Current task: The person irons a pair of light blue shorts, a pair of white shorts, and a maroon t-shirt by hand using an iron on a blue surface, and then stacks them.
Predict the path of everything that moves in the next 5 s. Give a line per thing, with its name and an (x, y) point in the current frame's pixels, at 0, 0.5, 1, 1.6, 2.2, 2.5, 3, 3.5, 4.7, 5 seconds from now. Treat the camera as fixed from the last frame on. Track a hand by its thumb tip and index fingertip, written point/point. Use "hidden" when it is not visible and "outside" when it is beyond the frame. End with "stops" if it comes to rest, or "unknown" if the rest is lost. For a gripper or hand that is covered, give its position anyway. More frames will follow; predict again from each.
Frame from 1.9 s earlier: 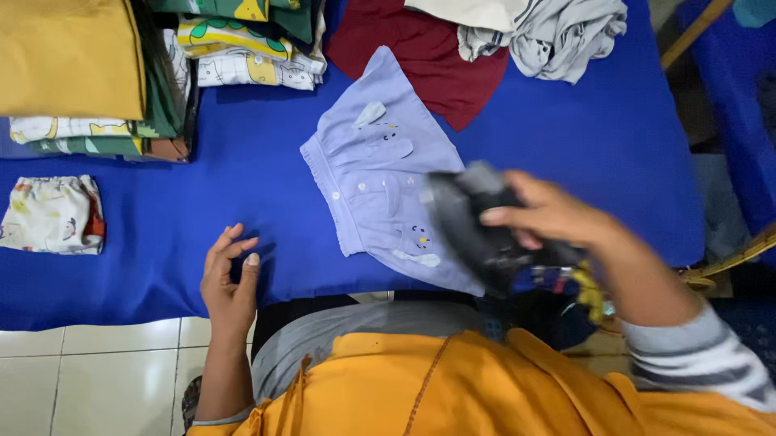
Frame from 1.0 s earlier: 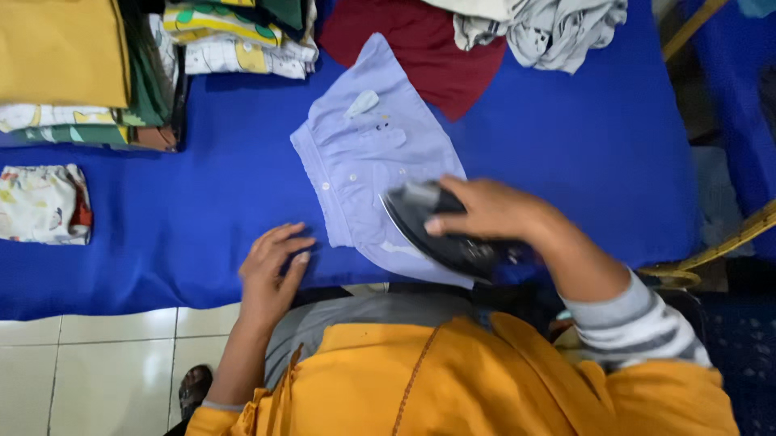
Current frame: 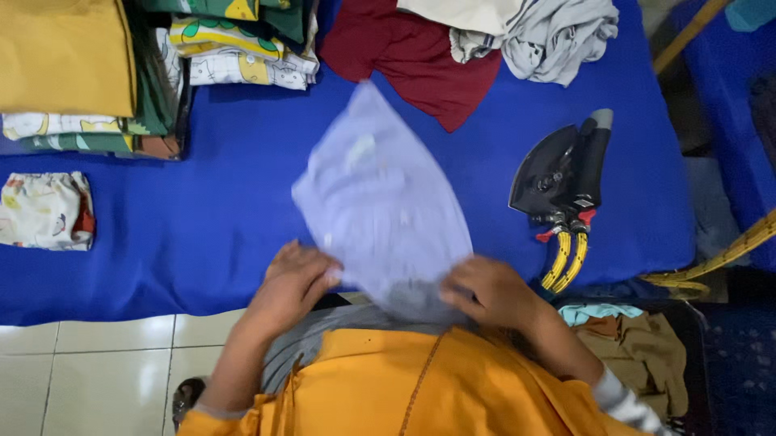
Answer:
black steam iron: (561, 173) (561, 173) (546, 179) (441, 183) (428, 155) (524, 147) (567, 134) (567, 134) (546, 138) (409, 186)
light blue shorts: (382, 206) (373, 233) (377, 231) (377, 231) (376, 231) (378, 231) (367, 234) (377, 107) (355, 180) (355, 180)
left hand: (333, 276)/(337, 270) (341, 255)/(330, 212) (314, 252)/(303, 215) (239, 281)/(244, 270) (318, 311)/(328, 302) (326, 308)/(335, 287) (294, 276)/(294, 261) (271, 105)/(278, 117) (234, 268)/(213, 235) (192, 285)/(184, 268)
right hand: (444, 296)/(446, 287) (360, 177)/(358, 140) (542, 136)/(584, 103) (442, 171)/(441, 165) (404, 123)/(419, 127) (534, 93)/(573, 56) (371, 155)/(363, 152) (513, 197)/(502, 189) (558, 128)/(568, 116) (409, 171)/(409, 159)

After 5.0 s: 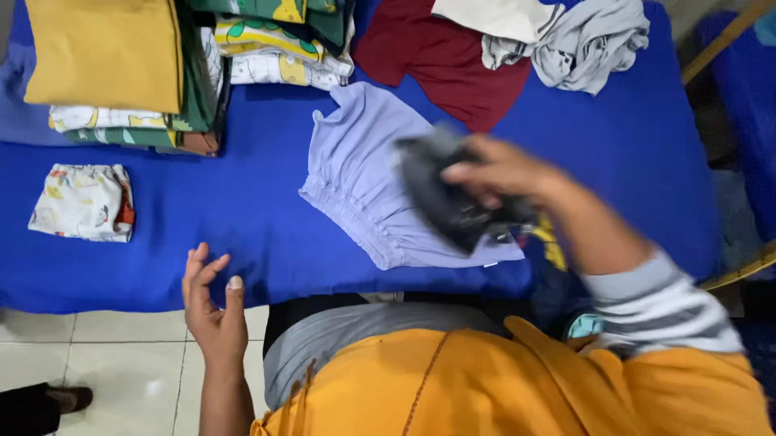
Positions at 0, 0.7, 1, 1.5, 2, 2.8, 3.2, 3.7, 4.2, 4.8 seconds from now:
black steam iron: (449, 191) (442, 211) (463, 183) (580, 198) (607, 177) (410, 214) (415, 162) (553, 176) (569, 167) (569, 167)
light blue shorts: (378, 182) (378, 182) (378, 182) (417, 203) (414, 237) (403, 242) (403, 242) (403, 242) (401, 241) (399, 231)
left hand: (233, 278)/(226, 261) (311, 281)/(314, 270) (383, 275)/(394, 254) (393, 280)/(395, 277) (357, 285)/(360, 278) (345, 271)/(317, 248) (342, 279)/(321, 251) (355, 320)/(366, 308) (364, 321)/(364, 312) (347, 288)/(320, 250)
right hand: (448, 176)/(446, 165) (412, 197)/(425, 170) (443, 153)/(454, 148) (575, 171)/(613, 139) (520, 234)/(527, 213) (389, 230)/(394, 190) (394, 135)/(408, 116) (545, 167)/(555, 140) (461, 335)/(451, 320) (435, 172)/(431, 159)

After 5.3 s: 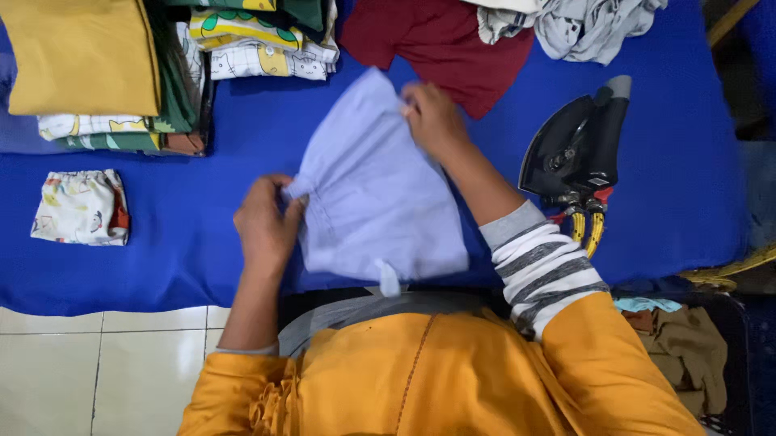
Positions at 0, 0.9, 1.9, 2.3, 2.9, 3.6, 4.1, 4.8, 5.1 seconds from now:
light blue shorts: (380, 188) (360, 173) (379, 207) (380, 215) (390, 214) (429, 211) (420, 219) stops
left hand: (301, 200)/(289, 185) (356, 247)/(348, 209) (308, 224)/(311, 212) (318, 221)/(305, 209) (324, 219)/(296, 211) (420, 209)/(422, 178) (440, 211)/(422, 175) (373, 227)/(363, 187) (280, 272)/(278, 250)
right hand: (408, 110)/(406, 94) (380, 223)/(385, 176) (430, 200)/(433, 197) (368, 240)/(359, 195) (353, 221)/(350, 185) (465, 172)/(423, 167) (463, 191)/(487, 146) (529, 140)/(539, 101) (585, 134)/(643, 96)

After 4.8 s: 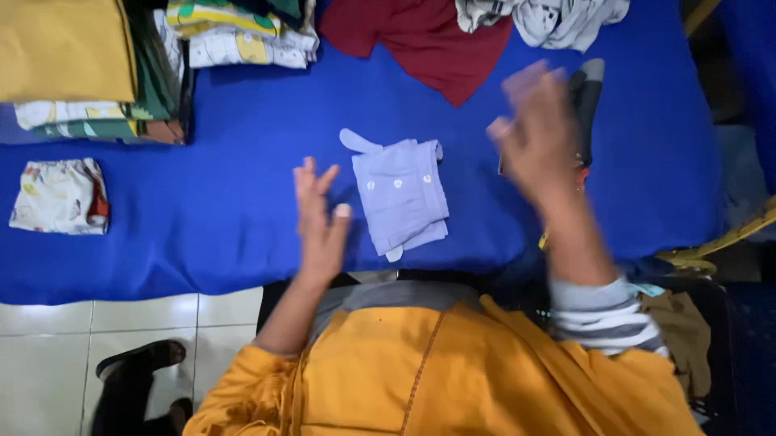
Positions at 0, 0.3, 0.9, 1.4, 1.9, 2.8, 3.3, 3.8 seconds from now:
black steam iron: (575, 121) (550, 138) (392, 196) (462, 215) (584, 189) (526, 195) (333, 190) (550, 194)
light blue shorts: (400, 196) (400, 196) (400, 196) (400, 196) (413, 192) (368, 199) (368, 199) (377, 182)
left hand: (345, 209)/(336, 171) (253, 255)/(251, 233) (266, 262)/(269, 247) (329, 213)/(330, 200) (395, 167)/(375, 151) (276, 248)/(266, 224) (326, 282)/(328, 257) (377, 234)/(393, 215)
right hand: (499, 122)/(507, 84) (557, 118)/(612, 81) (379, 172)/(382, 156) (470, 202)/(460, 182) (587, 148)/(585, 148) (544, 166)/(544, 152) (330, 155)/(339, 146) (587, 131)/(591, 140)

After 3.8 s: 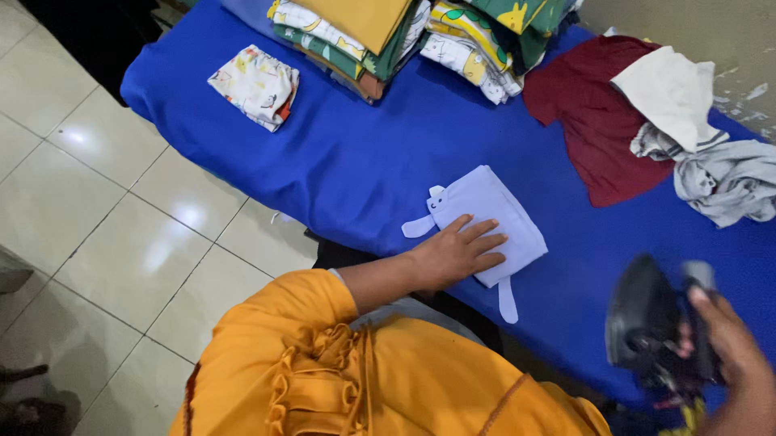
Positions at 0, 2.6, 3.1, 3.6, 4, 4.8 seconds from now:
black steam iron: (661, 325) (619, 243) (619, 243) (656, 273) (705, 258) (721, 289)
light blue shorts: (485, 222) (191, 57) (191, 57) (193, 48) (216, 55) (216, 55)
white shorts with navy stripes: (667, 97) (667, 97) (667, 97) (667, 97) (667, 97) (474, 138)
folded white cartoon-print garment: (255, 87) (255, 87) (301, 86) (292, 91) stops
left hand: (476, 265)/(501, 258) (216, 130)/(195, 89) (326, 129)/(314, 96) (265, 73)/(236, 41) (300, 124)/(258, 83) (372, 203)/(367, 183)

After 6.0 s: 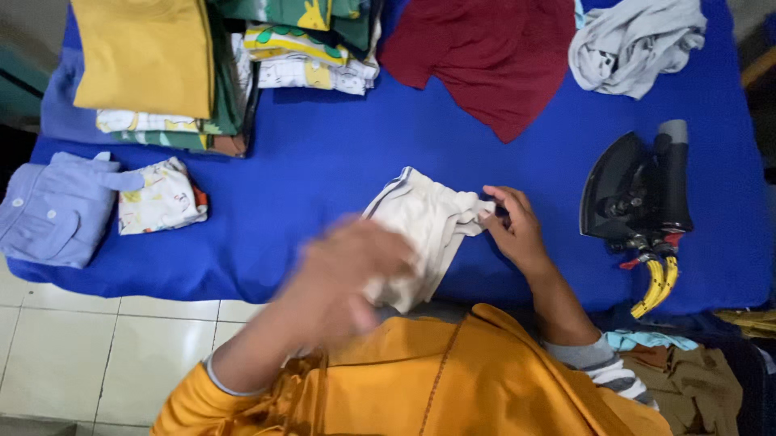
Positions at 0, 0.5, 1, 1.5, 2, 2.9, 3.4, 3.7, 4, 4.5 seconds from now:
white shorts with navy stripes: (418, 230) (410, 233) (415, 261) (464, 178) (442, 198) (414, 179) (413, 185) (411, 184) (406, 191) (406, 191)
left hand: (346, 221)/(357, 205) (463, 253)/(477, 244) (431, 226)/(432, 211) (402, 152)/(391, 134) (354, 197)/(351, 175) (348, 190)/(364, 188) (385, 263)/(381, 250) (411, 228)/(410, 221) (428, 251)/(420, 195) (289, 252)/(279, 230)
right hand: (487, 215)/(487, 188) (475, 209)/(480, 184) (467, 238)/(465, 217) (540, 185)/(531, 175) (544, 190)/(549, 180) (464, 264)/(458, 244) (491, 269)/(490, 263) (465, 231)/(461, 214) (428, 234)/(442, 189) (649, 193)/(678, 179)

